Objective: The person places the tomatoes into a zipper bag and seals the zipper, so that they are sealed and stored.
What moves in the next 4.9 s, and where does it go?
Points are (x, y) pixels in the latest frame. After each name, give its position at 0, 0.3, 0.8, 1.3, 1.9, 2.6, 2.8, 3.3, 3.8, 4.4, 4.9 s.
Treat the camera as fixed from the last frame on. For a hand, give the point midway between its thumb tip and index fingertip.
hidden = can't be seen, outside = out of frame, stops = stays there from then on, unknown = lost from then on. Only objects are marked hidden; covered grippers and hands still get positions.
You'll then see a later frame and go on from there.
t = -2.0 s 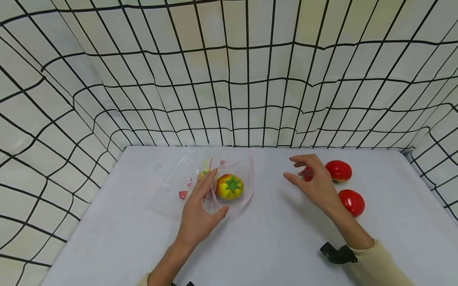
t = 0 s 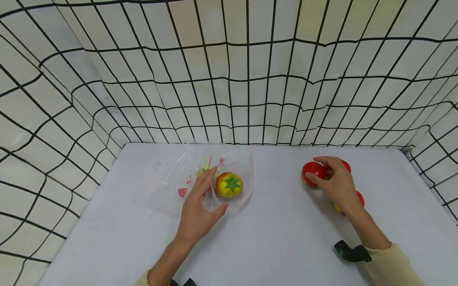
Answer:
red tomato: (313, 174) (309, 174) (304, 174) (299, 174) (295, 172) (281, 176) (278, 179) (267, 183) (261, 183) (256, 184) (254, 184)
right hand: (302, 169) (299, 171) (294, 172) (288, 173) (285, 171) (273, 175) (268, 178) (258, 183) (254, 184) (248, 185) (247, 184)

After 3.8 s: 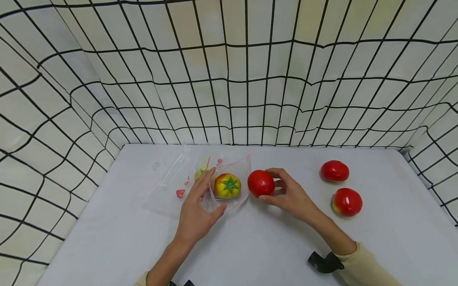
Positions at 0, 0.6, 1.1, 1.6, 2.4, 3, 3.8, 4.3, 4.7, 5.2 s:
red and yellow tomato: (228, 186) (228, 186) (227, 190) (226, 190) (222, 189) (219, 189) (215, 189) stops
red tomato: (260, 184) (255, 185) (252, 184) (249, 184) (243, 184) (239, 183) (232, 184) (232, 182) (232, 183) (231, 188)
right hand: (253, 185) (247, 185) (246, 185) (243, 185) (240, 186) (237, 184) (231, 186) (232, 185) (233, 185) (247, 181)

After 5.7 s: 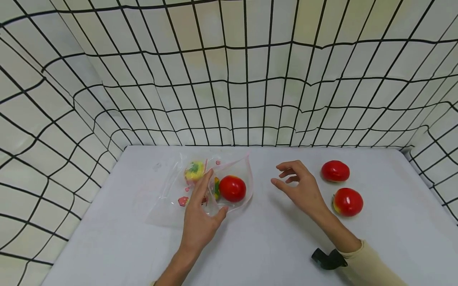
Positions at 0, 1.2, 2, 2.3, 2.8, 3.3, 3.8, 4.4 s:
right hand: (266, 174) (302, 172) (324, 174) (328, 176) (337, 178) (341, 184) (339, 191) (335, 197)

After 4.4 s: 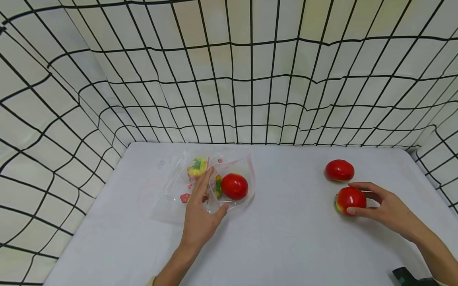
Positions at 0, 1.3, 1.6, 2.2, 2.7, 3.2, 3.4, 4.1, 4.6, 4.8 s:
red and yellow tomato: (351, 202) (333, 192) (325, 190) (317, 186) (307, 186) (297, 184) (292, 184) (280, 185) (275, 187) (273, 187)
right hand: (339, 196) (325, 189) (318, 188) (312, 184) (301, 185) (291, 183) (286, 183) (275, 184) (270, 185) (268, 185)

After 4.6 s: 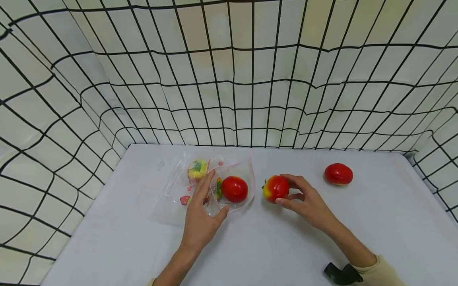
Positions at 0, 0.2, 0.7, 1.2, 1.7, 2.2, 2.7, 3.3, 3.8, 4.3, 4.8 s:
red and yellow tomato: (198, 170) (198, 170) (198, 170) (198, 170) (198, 170) (195, 168) (192, 168) (190, 168) (189, 169) (183, 171) (183, 171)
red and yellow tomato: (218, 188) (218, 188) (218, 188) (218, 188) (218, 188) (209, 184) (199, 180) (196, 181) (196, 182) (193, 184) (192, 184)
red tomato: (234, 189) (234, 189) (234, 189) (234, 189) (232, 189) (227, 189) (225, 187) (222, 188) (223, 187) (216, 188) (218, 187)
red and yellow tomato: (276, 189) (273, 188) (267, 188) (259, 186) (253, 185) (248, 187) (244, 184) (240, 185) (238, 181) (233, 181) (235, 186)
right hand: (269, 188) (267, 187) (260, 187) (253, 186) (247, 185) (242, 186) (239, 184) (234, 185) (234, 183) (230, 185) (234, 187)

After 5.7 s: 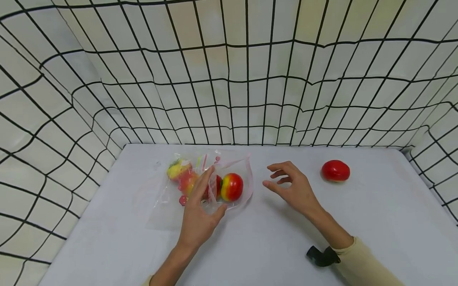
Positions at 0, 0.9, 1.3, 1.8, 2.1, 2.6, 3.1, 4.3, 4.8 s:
right hand: (257, 176) (286, 165) (294, 162) (304, 159) (309, 157) (318, 155) (326, 157) (322, 168) (318, 167)

